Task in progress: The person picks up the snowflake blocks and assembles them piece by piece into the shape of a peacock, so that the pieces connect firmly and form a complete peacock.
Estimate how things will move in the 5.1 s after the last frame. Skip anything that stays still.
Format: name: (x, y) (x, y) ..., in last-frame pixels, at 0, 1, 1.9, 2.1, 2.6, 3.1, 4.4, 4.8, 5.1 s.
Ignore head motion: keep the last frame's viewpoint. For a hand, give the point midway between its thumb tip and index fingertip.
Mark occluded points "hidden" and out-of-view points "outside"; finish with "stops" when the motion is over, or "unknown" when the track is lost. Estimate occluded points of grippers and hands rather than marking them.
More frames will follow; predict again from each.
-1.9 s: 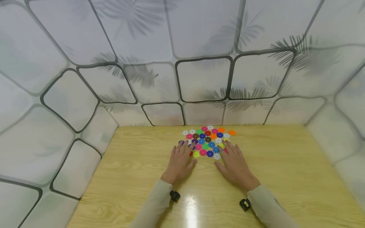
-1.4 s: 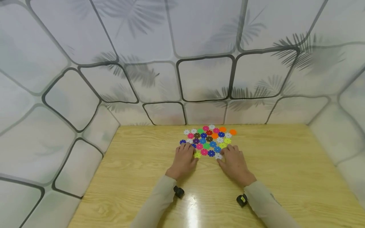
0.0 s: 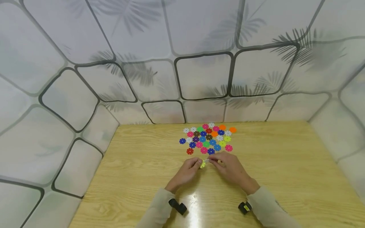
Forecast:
white snowflake block: (207, 161) (205, 158) (203, 157) (202, 157) (203, 156) (205, 157) (198, 154) stops
pink snowflake block: (229, 148) (229, 146) (235, 151) (235, 154) (222, 156) (212, 160) (203, 155) stops
right hand: (209, 160) (215, 155) (233, 149) (234, 153) (225, 156) (214, 159) (211, 154) (212, 156) (210, 159)

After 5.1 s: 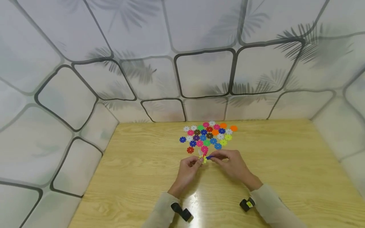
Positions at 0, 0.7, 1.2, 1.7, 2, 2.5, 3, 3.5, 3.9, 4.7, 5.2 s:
light blue snowflake block: (218, 146) (218, 146) (218, 146) (218, 147) (216, 152) (211, 158) stops
yellow snowflake block: (224, 142) (224, 142) (224, 142) (224, 142) (224, 142) (224, 142) (224, 142) (224, 142) (223, 146) (212, 160) (211, 162)
right hand: (210, 158) (209, 159) (209, 155) (217, 147) (216, 153) (212, 159) (211, 160) (214, 152) (222, 152) (213, 162) (212, 163)

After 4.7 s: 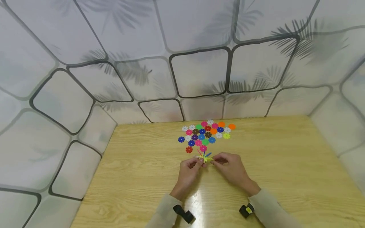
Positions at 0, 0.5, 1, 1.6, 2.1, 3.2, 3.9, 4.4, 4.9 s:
yellow snowflake block: (226, 136) (226, 136) (226, 136) (225, 136) (225, 146) (214, 158) (213, 161) (210, 164) (210, 166)
right hand: (211, 161) (211, 163) (214, 155) (225, 139) (225, 146) (217, 158) (215, 160) (216, 151) (211, 141)

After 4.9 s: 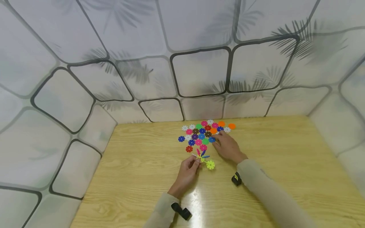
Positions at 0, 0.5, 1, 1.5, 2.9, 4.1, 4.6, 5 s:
light blue snowflake block: (212, 140) (214, 150) (213, 154) (213, 156) (212, 152) (207, 152) (209, 152) (211, 155)
right hand: (211, 141) (215, 149) (214, 152) (213, 153) (212, 149) (209, 151) (206, 144) (206, 149)

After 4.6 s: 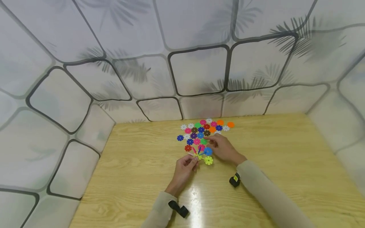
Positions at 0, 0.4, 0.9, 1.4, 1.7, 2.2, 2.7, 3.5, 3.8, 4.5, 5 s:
pink snowflake block: (194, 151) (196, 151) (196, 150) (197, 150) (198, 151) (199, 153) (199, 151) (201, 153) (202, 153) stops
dark blue snowflake block: (200, 150) (201, 151) (201, 151) (201, 152) (202, 153) (203, 156) (203, 155) (205, 157) (204, 158) stops
light blue snowflake block: (203, 153) (204, 155) (204, 155) (204, 156) (205, 157) (204, 159) (204, 159) (204, 162) (204, 163) stops
yellow snowflake block: (204, 158) (204, 160) (203, 161) (204, 162) (204, 163) (204, 165) (203, 164) (201, 165) stops
yellow snowflake block: (209, 160) (210, 163) (208, 164) (208, 165) (208, 166) (208, 169) (206, 168) (203, 170) (202, 171) stops
light blue snowflake block: (208, 151) (210, 154) (209, 154) (209, 156) (211, 157) (211, 160) (211, 161) (209, 165) (209, 167) stops
pink snowflake block: (202, 148) (203, 149) (208, 144) (206, 147) (206, 149) (207, 151) (208, 152) (210, 155) (210, 157) (210, 158) (211, 160)
green snowflake block: (204, 141) (204, 141) (204, 141) (204, 141) (204, 141) (204, 141) (204, 141) (206, 143) (208, 144) (206, 149) (206, 151)
right hand: (205, 143) (205, 148) (209, 142) (207, 146) (207, 147) (207, 150) (209, 149) (205, 143) (208, 142) (206, 147) (205, 150)

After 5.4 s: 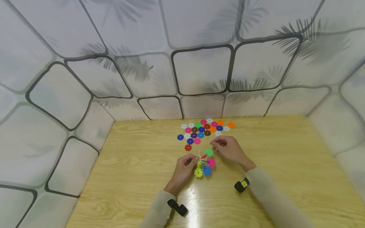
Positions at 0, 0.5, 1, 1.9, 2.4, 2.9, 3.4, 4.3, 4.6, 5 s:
pink snowflake block: (204, 156) (205, 159) (206, 159) (208, 161) (207, 160) (208, 161) (207, 161) (206, 154) (200, 152) (197, 152)
dark blue snowflake block: (205, 162) (205, 164) (206, 164) (208, 166) (207, 165) (208, 166) (207, 166) (208, 158) (204, 153) (201, 152)
light blue snowflake block: (204, 166) (204, 167) (204, 168) (205, 169) (205, 168) (205, 169) (204, 169) (208, 163) (206, 157) (205, 154)
yellow snowflake block: (199, 167) (198, 167) (199, 168) (200, 168) (200, 168) (200, 168) (199, 168) (204, 166) (205, 161) (205, 160)
yellow snowflake block: (198, 173) (197, 173) (197, 174) (197, 173) (198, 173) (197, 173) (197, 173) (206, 171) (209, 165) (210, 161)
light blue snowflake block: (207, 171) (206, 174) (206, 174) (206, 175) (207, 174) (207, 175) (206, 175) (213, 167) (211, 156) (210, 152)
pink snowflake block: (212, 163) (212, 167) (212, 167) (214, 169) (214, 168) (214, 170) (213, 170) (214, 157) (207, 148) (203, 146)
green snowflake block: (209, 153) (211, 156) (212, 156) (214, 158) (214, 157) (214, 158) (213, 159) (208, 149) (198, 146) (194, 147)
white snowflake block: (218, 134) (218, 139) (215, 146) (208, 149) (208, 149) (208, 149) (207, 150) (199, 148) (191, 150) (188, 154)
right hand: (211, 144) (217, 140) (214, 145) (208, 146) (208, 145) (208, 146) (207, 148) (209, 139) (214, 136) (224, 128)

